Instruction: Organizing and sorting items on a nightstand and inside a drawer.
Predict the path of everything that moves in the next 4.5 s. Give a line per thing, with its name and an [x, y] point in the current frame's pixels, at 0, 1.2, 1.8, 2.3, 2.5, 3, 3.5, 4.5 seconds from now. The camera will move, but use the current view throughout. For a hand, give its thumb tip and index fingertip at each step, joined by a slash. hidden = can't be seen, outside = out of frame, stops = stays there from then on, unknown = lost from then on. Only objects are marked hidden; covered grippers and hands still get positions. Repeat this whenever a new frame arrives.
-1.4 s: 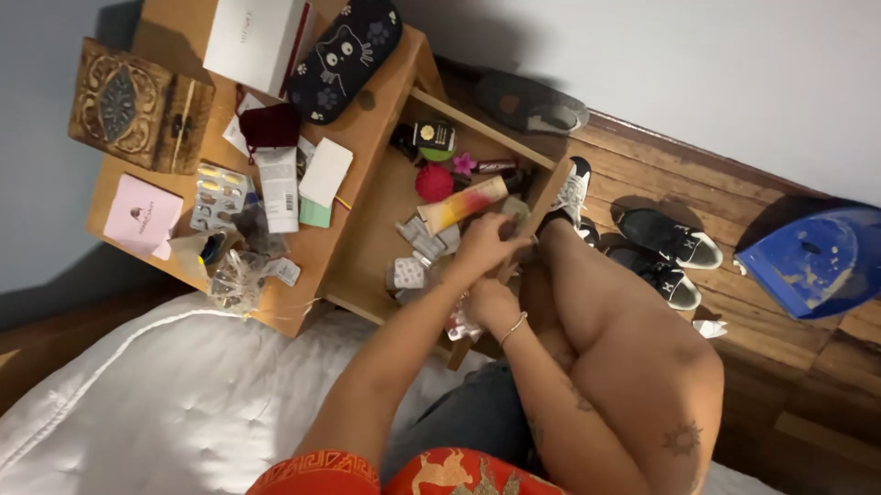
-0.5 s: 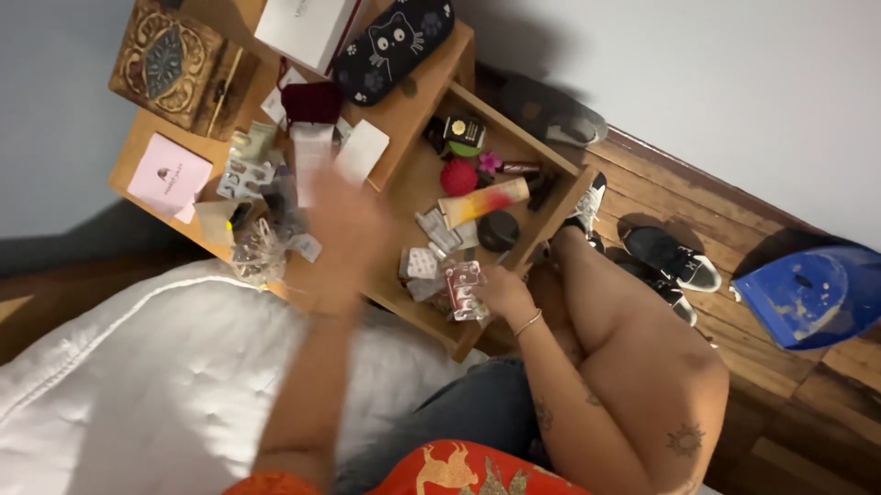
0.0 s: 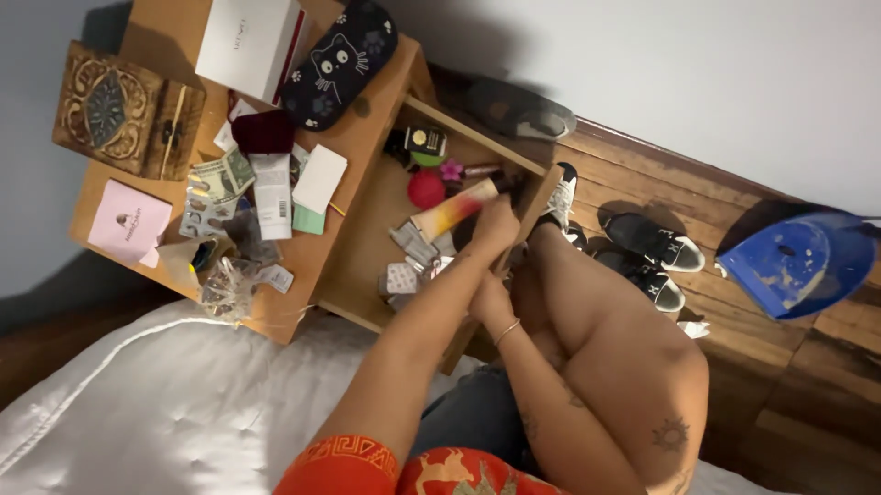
red and silver blister pack: hidden [471, 253] [466, 264] [455, 273] [448, 283] [454, 304] [473, 310] [489, 284]
small bag with green and white trinket: hidden [488, 286] [501, 299] [479, 303] [473, 308] [478, 330] [491, 334] [523, 325]
brown stick-shaped case: hidden [434, 231] [390, 217] [332, 169] [331, 141] [316, 166] stops
left hand: [509, 211]/[511, 207] [437, 261]/[441, 242] [404, 248]/[409, 222] [323, 191]/[315, 174] [326, 164]/[325, 144] [457, 228]/[468, 214] [509, 209]/[508, 207] [433, 315]/[427, 317]
right hand: [460, 288]/[469, 268] [479, 260]/[475, 251] [492, 262]/[483, 259] [464, 276]/[459, 271] [457, 279]/[454, 270] [473, 309]/[476, 299] [483, 308]/[485, 300] [505, 284]/[493, 273]

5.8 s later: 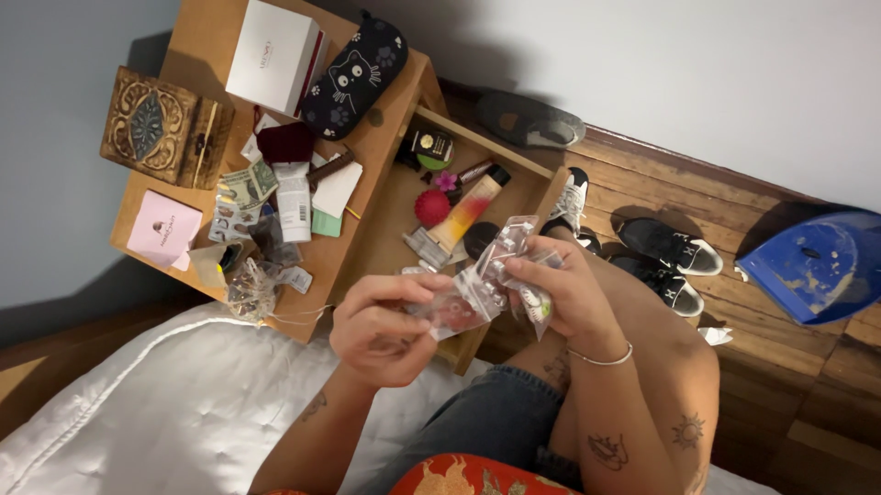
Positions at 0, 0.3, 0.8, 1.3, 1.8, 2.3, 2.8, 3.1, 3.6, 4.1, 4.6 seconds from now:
red and silver blister pack: [505, 252] [522, 282] [477, 294] [467, 256] [486, 264] [491, 307] [480, 232] [505, 217] [507, 215] stops
small bag with green and white trinket: [535, 305] [561, 319] [524, 326] [499, 297] [501, 294] [505, 288] [508, 283] [517, 262] stops
small bag with round white piece: [456, 305] [443, 299] [448, 299] [435, 283] [427, 247] [424, 286] hidden hidden hidden hidden hidden
silver pill strips: [424, 246] [424, 246] [424, 246] [424, 246] [424, 246] [424, 246] [424, 246] [424, 246] [418, 231] [432, 246] [445, 259]
red textured ball: [432, 208] [432, 208] [432, 208] [432, 208] [432, 208] [432, 208] [432, 208] [432, 208] [419, 185] [424, 191] [424, 191]
left hand: [436, 319]/[418, 323] [423, 318]/[405, 321] [452, 303]/[443, 316] [428, 275]/[439, 255] [419, 262]/[410, 248] [435, 291]/[420, 284] [467, 261]/[473, 242] [447, 252]/[453, 245] [441, 250]/[432, 220] [451, 240]/[417, 215] [445, 235]/[436, 233]
right hand: [511, 262]/[501, 256] [537, 279]/[520, 274] [492, 290]/[471, 273] [482, 257]/[471, 248] [491, 258]/[497, 245] [499, 303]/[509, 298] [493, 236]/[489, 221] [514, 216]/[511, 211] [517, 217]/[514, 214] stops

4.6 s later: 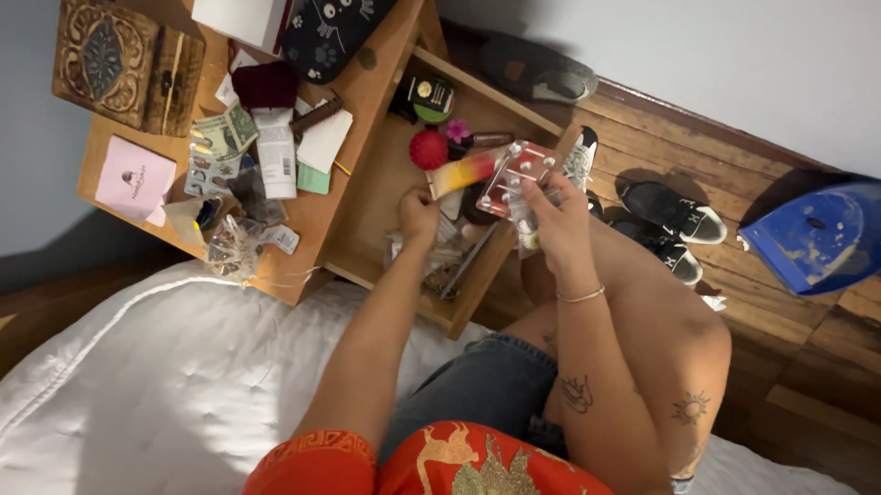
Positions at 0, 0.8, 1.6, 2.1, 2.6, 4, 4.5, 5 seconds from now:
red and silver blister pack: [516, 180] [507, 187] [463, 225] [430, 248] [378, 232] [195, 141] stops
small bag with green and white trinket: [526, 232] [526, 236] [496, 259] [475, 281] [465, 276] [346, 179] [178, 95] [178, 95]
silver pill strips: [442, 227] [432, 211] [409, 286] [349, 338] [348, 297] hidden hidden hidden
white dotted blister pack: [398, 272] [398, 272] [398, 272] [398, 272] [398, 272] [398, 272] [398, 272] [395, 248]
left hand: [440, 200]/[431, 198] [448, 211]/[434, 199] [434, 252]/[434, 231] [422, 212]/[436, 212] [396, 236]/[390, 220] [330, 194]/[329, 172] [318, 187]/[301, 153] [433, 276]/[451, 241]
right hand: [526, 182]/[522, 179] [525, 185]/[522, 178] [475, 220]/[467, 215] [448, 245]/[440, 239] [447, 242]/[437, 215] [498, 202]/[497, 177] [477, 240]/[466, 214] [477, 246]/[469, 225]

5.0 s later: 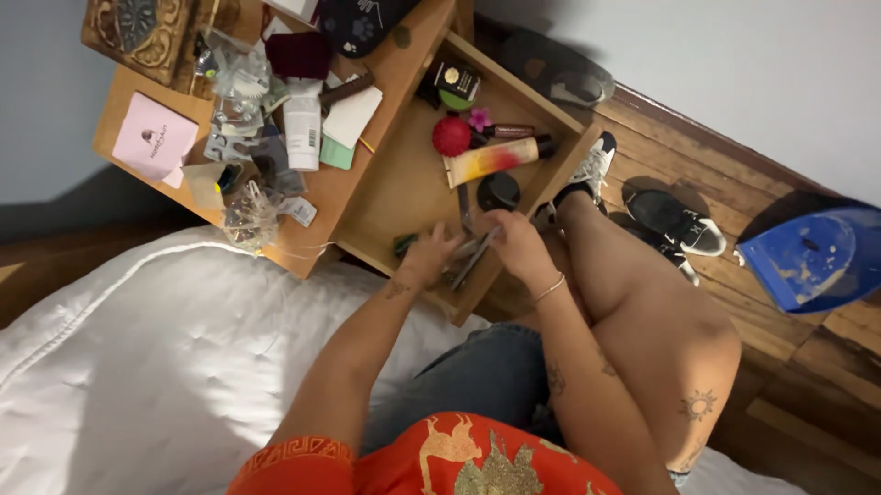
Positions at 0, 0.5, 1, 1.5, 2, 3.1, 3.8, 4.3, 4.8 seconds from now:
white dotted blister pack: [424, 239] [416, 218] [419, 225] [413, 223] [411, 249] [278, 116] [269, 142] stops
clear bag with star charm: hidden hidden hidden [420, 214] [429, 211] [301, 96] [267, 76] [452, 211] [488, 241]
rainbow beaded band: [405, 246] [405, 246] [405, 246] [441, 233] [474, 222] [502, 220] [500, 221] [508, 238] [519, 243]
left hand: [444, 266]/[464, 233] [401, 233]/[418, 207] [408, 228]/[409, 221] [423, 237]/[422, 223] [427, 228]/[440, 209] [299, 136]/[284, 106] [250, 100]/[236, 73] [436, 230]/[426, 202] [474, 287]/[484, 279]
right hand: [494, 239]/[488, 217] [489, 245]/[485, 217] [491, 243]/[486, 217] [487, 234]/[486, 212] [481, 215]/[487, 203] [509, 215]/[509, 200] [509, 214]/[506, 200] [462, 234]/[472, 211] [486, 264]/[512, 178]

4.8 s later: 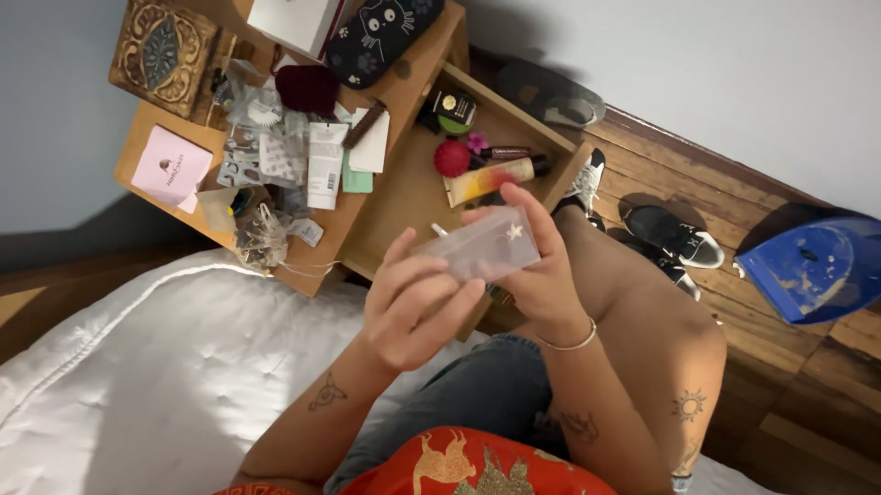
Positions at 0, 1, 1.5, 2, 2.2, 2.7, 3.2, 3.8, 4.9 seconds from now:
clear bag with star charm: [482, 247] [483, 264] [436, 267] [462, 277] [464, 278] [462, 277] [469, 274] [370, 189] [307, 126]
rainbow beaded band: [514, 247] [539, 260] [500, 268] hidden hidden hidden hidden [498, 231] [455, 268]
left hand: [468, 291]/[477, 282] [459, 290]/[459, 282] [468, 284]/[452, 254] [405, 318]/[444, 256] [399, 314]/[447, 249] [413, 329]/[443, 257] [433, 290]/[454, 245] [360, 190]/[361, 185] [442, 261]/[448, 263]
right hand: [480, 271]/[504, 189] [490, 277]/[508, 219] [453, 289]/[460, 255] [488, 321]/[487, 304] [497, 306]/[494, 300] [499, 310]/[500, 310] [497, 298]/[492, 294] [477, 234]/[486, 212] [470, 252]/[474, 229]

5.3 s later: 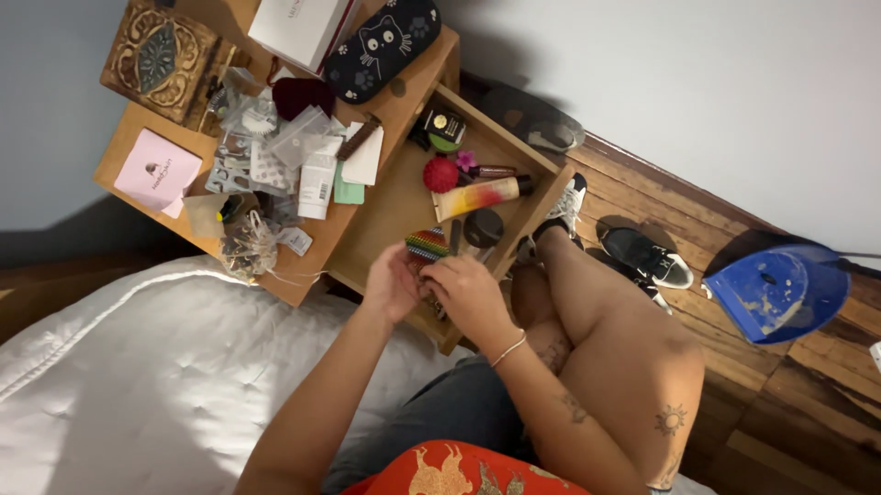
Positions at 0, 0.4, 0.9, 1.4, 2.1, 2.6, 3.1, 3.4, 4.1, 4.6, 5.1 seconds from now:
rainbow beaded band: [427, 247] [437, 251] [440, 251] [476, 257] [471, 265] [467, 272] [476, 272] [481, 273] [492, 273] [499, 270] [536, 263]
thin bracelet with pale beads: hidden hidden hidden hidden [433, 275] [434, 257] [438, 264] [453, 248] [479, 253] [492, 256] [515, 231]
clear vial with white cap: [441, 249] [441, 249] [441, 249] [441, 249] [441, 249] [441, 249] [441, 249] [441, 249] [448, 256] [451, 258] [400, 248]
left hand: [405, 243]/[424, 241] [427, 258]/[435, 245] [435, 263]/[442, 237] [444, 258]/[445, 243] [427, 276]/[423, 273] [425, 272]/[424, 265] [396, 257]/[398, 260] [397, 249]/[399, 253] [495, 261]/[496, 241] [433, 259]/[442, 246] [395, 235]/[393, 224]
right hand: [428, 289]/[426, 278] [444, 263]/[441, 237] [473, 232]/[459, 228] [461, 269]/[460, 244] [488, 258]/[489, 250] [442, 293]/[435, 267] [477, 287]/[474, 275] [501, 254]/[499, 255] [500, 212]/[478, 227] [490, 215]/[492, 245] [552, 193]/[543, 224]

